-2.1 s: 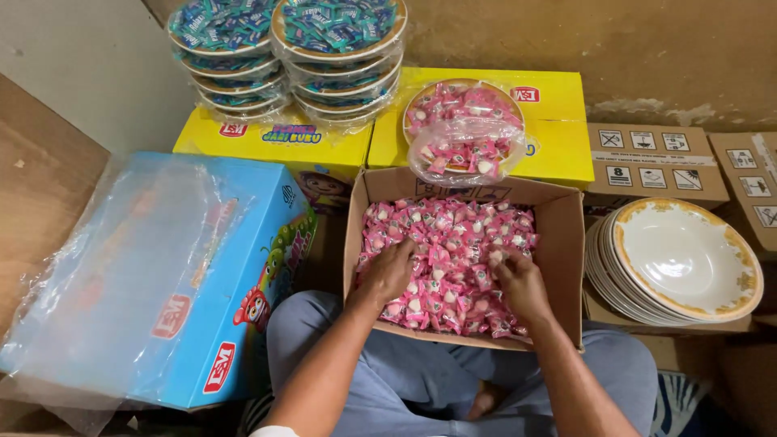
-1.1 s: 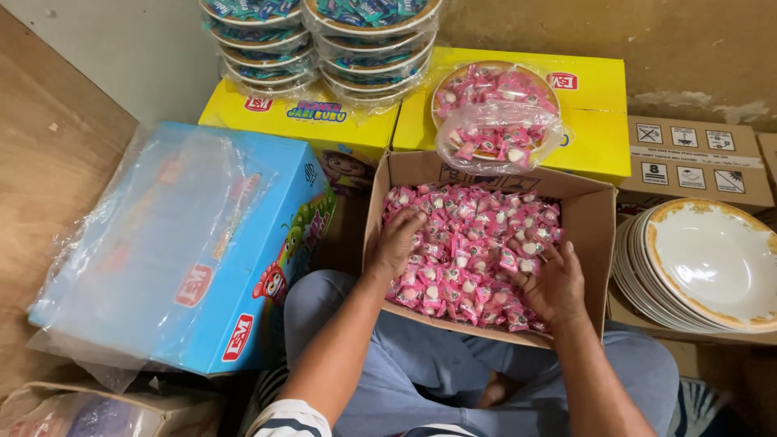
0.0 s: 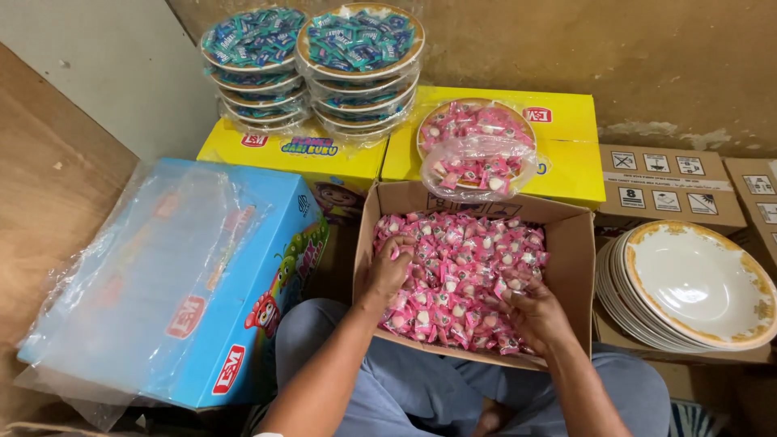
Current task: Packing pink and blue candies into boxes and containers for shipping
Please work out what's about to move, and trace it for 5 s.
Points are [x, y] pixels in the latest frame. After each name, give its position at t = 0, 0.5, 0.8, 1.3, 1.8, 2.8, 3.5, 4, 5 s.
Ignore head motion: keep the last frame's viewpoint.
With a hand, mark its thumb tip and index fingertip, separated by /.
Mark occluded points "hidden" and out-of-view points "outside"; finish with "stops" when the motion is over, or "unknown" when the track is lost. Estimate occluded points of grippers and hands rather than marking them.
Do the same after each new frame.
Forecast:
clear plastic bag: [478, 164] [488, 150] [483, 150] [481, 157] [477, 161] [474, 172] [474, 188] [479, 198] [473, 210]
handful of pink wrapped candies: [512, 289] [487, 171] [483, 167] hidden hidden hidden hidden hidden hidden
left hand: [411, 254]/[414, 240] [461, 130]/[467, 137] [461, 139]/[467, 142] [441, 146]/[451, 151] [447, 174]/[429, 165] [435, 176]/[426, 177] [424, 195]/[422, 183] [417, 219]/[419, 210] [402, 254]/[408, 245]
right hand: [502, 292]/[511, 272] [502, 163]/[501, 158] [501, 166]/[497, 147] [473, 202]/[469, 196] [485, 181]/[488, 175] [530, 179]/[522, 182] [522, 203]/[532, 199] [535, 234]/[546, 231] [548, 273]/[554, 269]

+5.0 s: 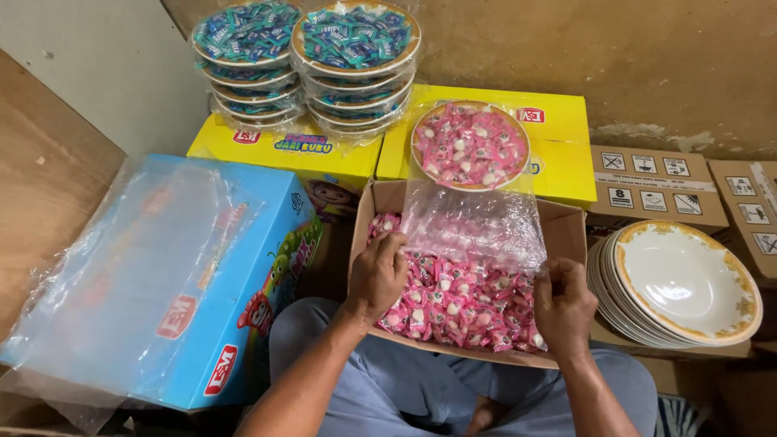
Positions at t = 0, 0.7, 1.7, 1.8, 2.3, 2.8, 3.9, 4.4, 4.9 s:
gold-rimmed plate of pink candies: [470, 146] [470, 146] [469, 151] [469, 149] [496, 147] [483, 201] [488, 274] [554, 320] outside
clear plastic bag: [471, 209] [472, 213] [467, 213] [467, 213] [481, 206] [474, 223] [485, 278] [539, 321] outside
left hand: [399, 252]/[406, 243] [392, 268]/[394, 266] [415, 154]/[423, 167] [415, 155]/[424, 169] [406, 172]/[414, 180] [385, 216]/[426, 214] [411, 262]/[412, 280] [485, 294]/[488, 282] outside/[703, 424]
right hand: [544, 272]/[550, 268] [550, 290]/[548, 284] [517, 171]/[512, 180] [513, 172]/[513, 179] [543, 184]/[556, 177] [543, 236]/[555, 223] [560, 290]/[549, 297] [650, 369]/[647, 351] outside

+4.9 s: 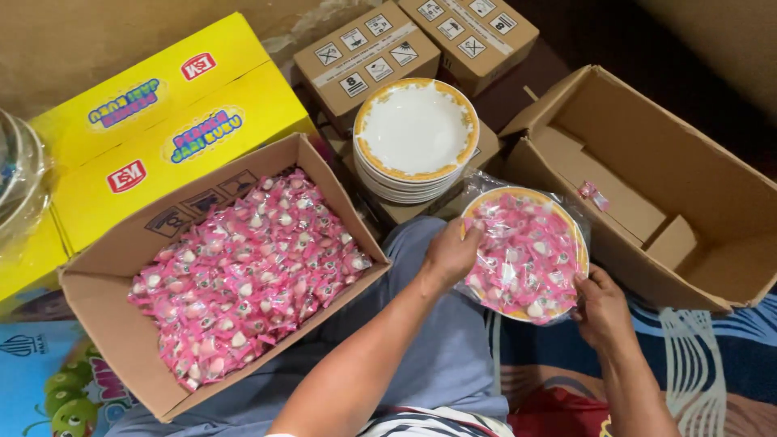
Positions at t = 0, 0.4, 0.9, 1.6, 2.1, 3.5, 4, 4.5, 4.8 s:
gold-rimmed plate of pink candies: [524, 255] [529, 254] [509, 243] [520, 238] [493, 241] stops
clear plastic bag: [524, 252] [526, 252] [508, 243] [516, 240] [498, 243] stops
empty white gold-rimmed plate: [416, 130] [416, 130] [416, 130] [416, 130] [416, 130] [416, 130] [417, 141] [417, 138] [424, 145]
nearly empty open cardboard box: [649, 188] [649, 188] [652, 176] [671, 165] [629, 160] stops
left hand: [484, 231]/[471, 226] [499, 226]/[490, 235] [489, 221]/[479, 231] [479, 204]/[471, 199] [438, 202]/[450, 193] [233, 258]/[240, 250] [379, 161]/[376, 163] [367, 161]/[376, 159] [371, 162]/[371, 155]
right hand: [578, 274]/[576, 264] [578, 269]/[576, 264] [552, 260]/[551, 256] [637, 240]/[617, 245] [618, 227]/[607, 226] [474, 137]/[498, 128] [475, 158]/[480, 154] [473, 149]/[477, 151] [483, 152]/[484, 155]

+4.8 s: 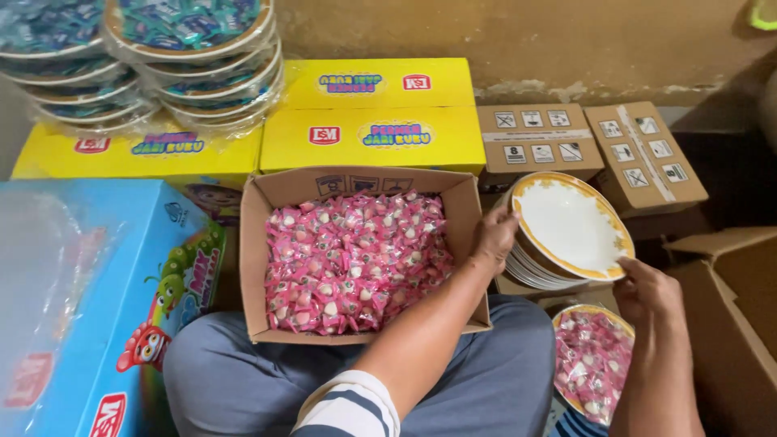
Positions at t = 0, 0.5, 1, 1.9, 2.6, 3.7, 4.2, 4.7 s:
empty white gold-rimmed plate: [571, 226] [439, 119] [389, 120] stops
clear plastic bag: [43, 291] [43, 291] [43, 291] outside outside [260, 210] [302, 202] [281, 186]
left hand: [514, 216]/[514, 211] [378, 139]/[372, 119] [340, 140]/[332, 130] [86, 248]/[62, 240] [76, 294]/[93, 280] [253, 211]/[259, 208] [329, 281]/[290, 231] [314, 260]/[298, 246]
right hand: [624, 260]/[623, 264] [491, 160]/[500, 144] [441, 145]/[445, 130] [218, 202]/[213, 198] [190, 148]/[163, 178] [390, 176]/[374, 159] [413, 175]/[418, 175] [391, 162]/[395, 162]

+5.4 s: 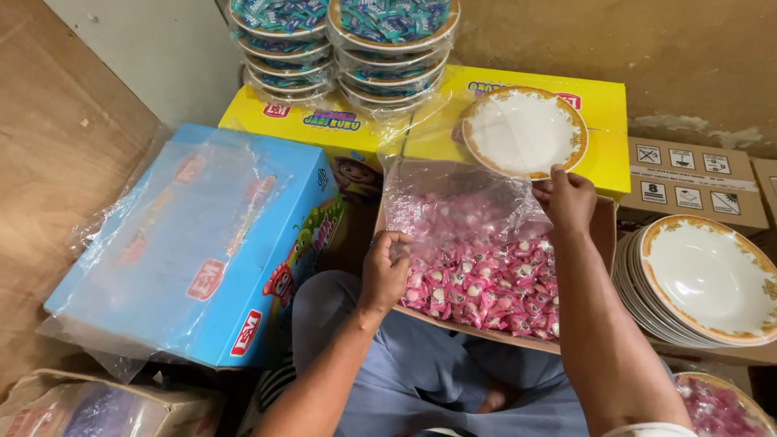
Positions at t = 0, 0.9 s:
empty white gold-rimmed plate: [524, 132] [607, 275]
clear plastic bag: [459, 188] [475, 181]
left hand: [412, 257]/[416, 244] [458, 242]/[449, 236]
right hand: [561, 167]/[567, 179] [694, 305]/[684, 274]

